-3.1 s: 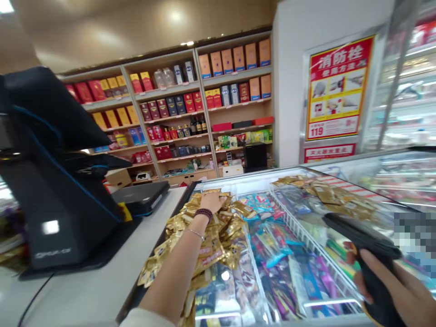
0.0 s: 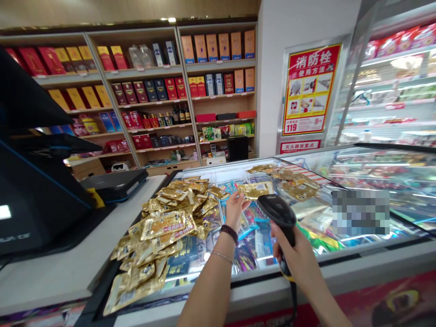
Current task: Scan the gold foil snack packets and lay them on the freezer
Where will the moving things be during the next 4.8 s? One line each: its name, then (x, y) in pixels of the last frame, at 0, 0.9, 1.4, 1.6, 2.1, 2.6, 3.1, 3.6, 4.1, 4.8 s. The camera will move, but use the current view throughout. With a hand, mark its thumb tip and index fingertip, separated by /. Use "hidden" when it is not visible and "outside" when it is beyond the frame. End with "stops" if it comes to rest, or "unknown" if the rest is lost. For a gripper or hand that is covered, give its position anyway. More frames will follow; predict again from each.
black and yellow barcode scanner: (281, 227) (289, 221) (290, 223) (290, 224) (291, 226) (324, 222) (357, 219) (355, 221) (332, 220) (273, 221)
gold foil snack packet: (255, 190) (238, 189) (180, 193) (168, 207) (174, 213) hidden hidden hidden hidden hidden
gold foil snack packet: hidden hidden hidden hidden hidden hidden (305, 188) (298, 190) (262, 194) (243, 188)
left hand: (247, 190)/(245, 194) (233, 185)/(230, 190) (174, 192)/(174, 193) (160, 208)/(155, 200) (158, 216)/(153, 205) (225, 193)/(228, 185) (309, 197)/(305, 189) (298, 199)/(288, 187) (260, 194)/(251, 192) (236, 187)/(231, 189)
right hand: (270, 221)/(274, 236) (282, 211)/(280, 214) unknown

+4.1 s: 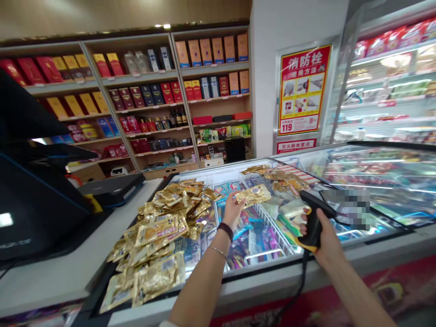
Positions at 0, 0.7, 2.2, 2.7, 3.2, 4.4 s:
black and yellow barcode scanner: (314, 218) (258, 220) (272, 225) hidden hidden (341, 218)
gold foil snack packet: (253, 195) (234, 189) (201, 191) (169, 213) hidden hidden
left hand: (250, 195)/(243, 193) (227, 189)/(223, 191) (194, 189)/(189, 186) (154, 221)/(151, 209) (169, 210)/(170, 201) (290, 202)/(293, 196)
right hand: (309, 204)/(306, 212) (246, 218)/(254, 228) (260, 213)/(264, 219) unknown

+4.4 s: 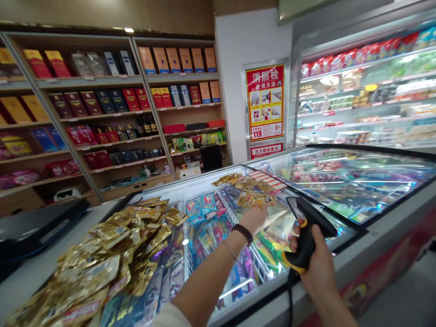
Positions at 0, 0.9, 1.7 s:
black and yellow barcode scanner: (308, 233) (225, 258) (214, 265)
gold foil snack packet: (258, 203) (200, 215) (197, 213)
left hand: (262, 213)/(265, 205) (186, 213)/(191, 220) (182, 212)/(188, 221)
right hand: (311, 221)/(301, 225) (208, 256)/(218, 263) (196, 271)/(211, 279)

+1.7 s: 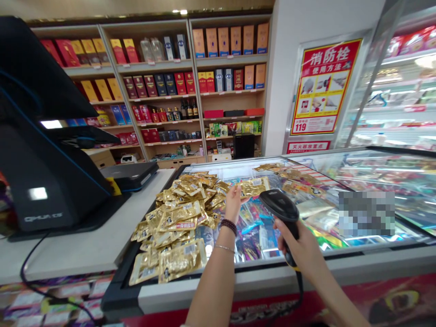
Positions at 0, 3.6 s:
black and yellow barcode scanner: (285, 219) (343, 218)
left hand: (242, 182)/(242, 191) (261, 179)/(259, 184)
right hand: (273, 217)/(277, 229) (339, 205)/(333, 211)

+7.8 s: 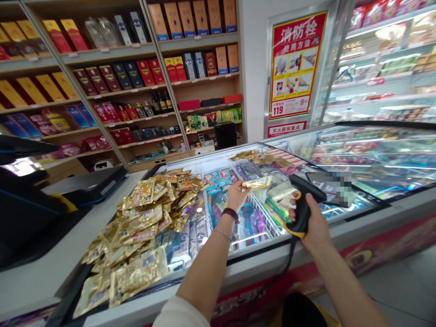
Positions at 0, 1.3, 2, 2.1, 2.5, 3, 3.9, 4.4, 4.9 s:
black and yellow barcode scanner: (304, 202) (242, 211) (242, 212) (242, 212) (254, 208) (272, 207) (319, 201) stops
gold foil snack packet: (257, 183) (220, 178) (218, 180) (218, 180) (194, 184) hidden hidden hidden hidden
gold foil snack packet: hidden hidden hidden hidden hidden hidden hidden (258, 169) (247, 174)
left hand: (253, 188)/(250, 185) (213, 179)/(215, 181) (211, 181)/(213, 184) (210, 182)/(214, 184) (194, 183)/(197, 185) (188, 190)/(184, 193) (266, 167)/(269, 157) (257, 174)/(254, 177) unknown
right hand: (303, 190)/(296, 197) (228, 209)/(238, 222) (228, 211)/(238, 224) (228, 211)/(239, 223) (240, 206)/(247, 215) (260, 203)/(264, 213) (316, 192)/(304, 198) stops

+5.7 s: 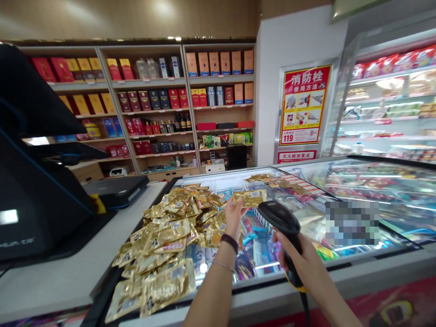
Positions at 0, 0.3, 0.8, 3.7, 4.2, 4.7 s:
black and yellow barcode scanner: (285, 233) (279, 239) (280, 236) (343, 234) (339, 232) (321, 230)
gold foil snack packet: hidden hidden hidden (284, 198) (282, 197) (252, 203)
left hand: (244, 195)/(240, 195) (242, 194)/(238, 192) (243, 195)/(236, 191) (284, 208)/(280, 210) (287, 201)/(279, 196) (249, 195)/(246, 197)
right hand: (274, 230)/(275, 240) (267, 236)/(272, 250) (268, 234)/(272, 250) (341, 222)/(326, 226) (337, 219)/(326, 223) (310, 215)/(311, 222)

